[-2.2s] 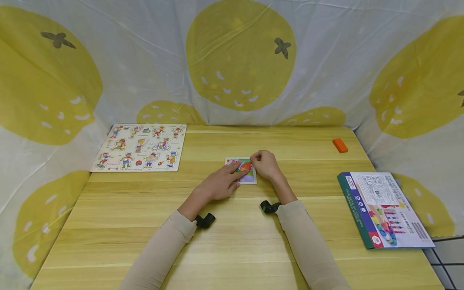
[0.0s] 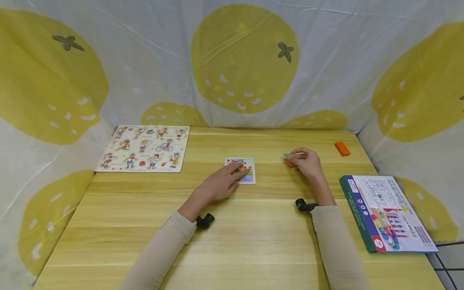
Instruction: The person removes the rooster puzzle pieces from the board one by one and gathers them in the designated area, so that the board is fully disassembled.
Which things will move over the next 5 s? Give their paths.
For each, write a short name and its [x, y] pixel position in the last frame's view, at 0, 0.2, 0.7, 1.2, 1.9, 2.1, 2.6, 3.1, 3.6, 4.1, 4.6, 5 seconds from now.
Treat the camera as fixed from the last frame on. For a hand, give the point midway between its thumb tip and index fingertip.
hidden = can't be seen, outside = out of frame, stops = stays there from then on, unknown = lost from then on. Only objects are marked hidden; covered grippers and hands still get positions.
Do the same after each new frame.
green and red corner puzzle piece: [288, 158] [294, 158] [298, 161] stops
right hand: [285, 155] [292, 155] [297, 160] [297, 156] [262, 157] [253, 157] [241, 160] [241, 161] [240, 162] [240, 163] [240, 162] [244, 158]

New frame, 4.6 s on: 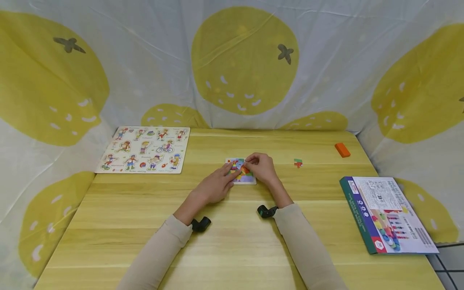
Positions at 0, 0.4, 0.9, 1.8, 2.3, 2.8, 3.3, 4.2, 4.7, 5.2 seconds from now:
light blue and green edge puzzle piece: [241, 163] [244, 161] [266, 157] [287, 160] stops
right hand: [240, 163] [245, 159] [266, 156] [289, 159] [287, 162] [287, 157] [266, 158] [236, 161] [232, 163] [231, 164]

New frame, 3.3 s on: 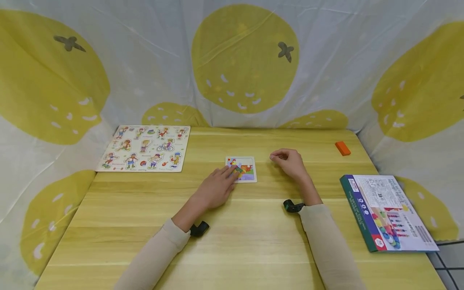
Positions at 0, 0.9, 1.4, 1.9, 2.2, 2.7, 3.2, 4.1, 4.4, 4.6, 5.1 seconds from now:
rooster head corner puzzle piece: [232, 162] [232, 162] [232, 162] [232, 162] [232, 162] [231, 162] [233, 160] [265, 155] [273, 155] [275, 156] [275, 159]
right hand: [266, 157] [236, 159] [232, 162] [231, 163] [231, 163] [229, 163] [231, 161] [262, 153] [271, 153] [272, 154] [273, 157]

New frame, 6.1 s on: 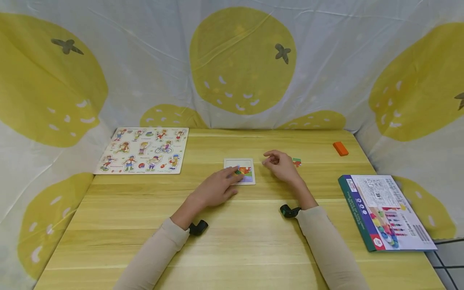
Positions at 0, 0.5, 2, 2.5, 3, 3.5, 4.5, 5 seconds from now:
orange rooster tail puzzle piece: [247, 170] [247, 170] [247, 171] [247, 171] [247, 170] [249, 167] [290, 170] [298, 171]
right hand: [259, 159] [248, 164] [244, 170] [245, 170] [245, 170] [249, 166] [288, 169] [298, 169]

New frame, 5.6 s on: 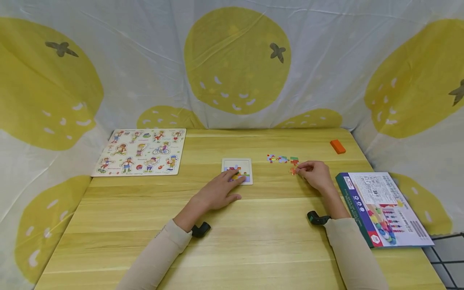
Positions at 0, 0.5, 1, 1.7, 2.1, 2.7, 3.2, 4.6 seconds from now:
right hand: [294, 170] [294, 170] [287, 165] [253, 165] [245, 166] [237, 166] [233, 168] [232, 168]

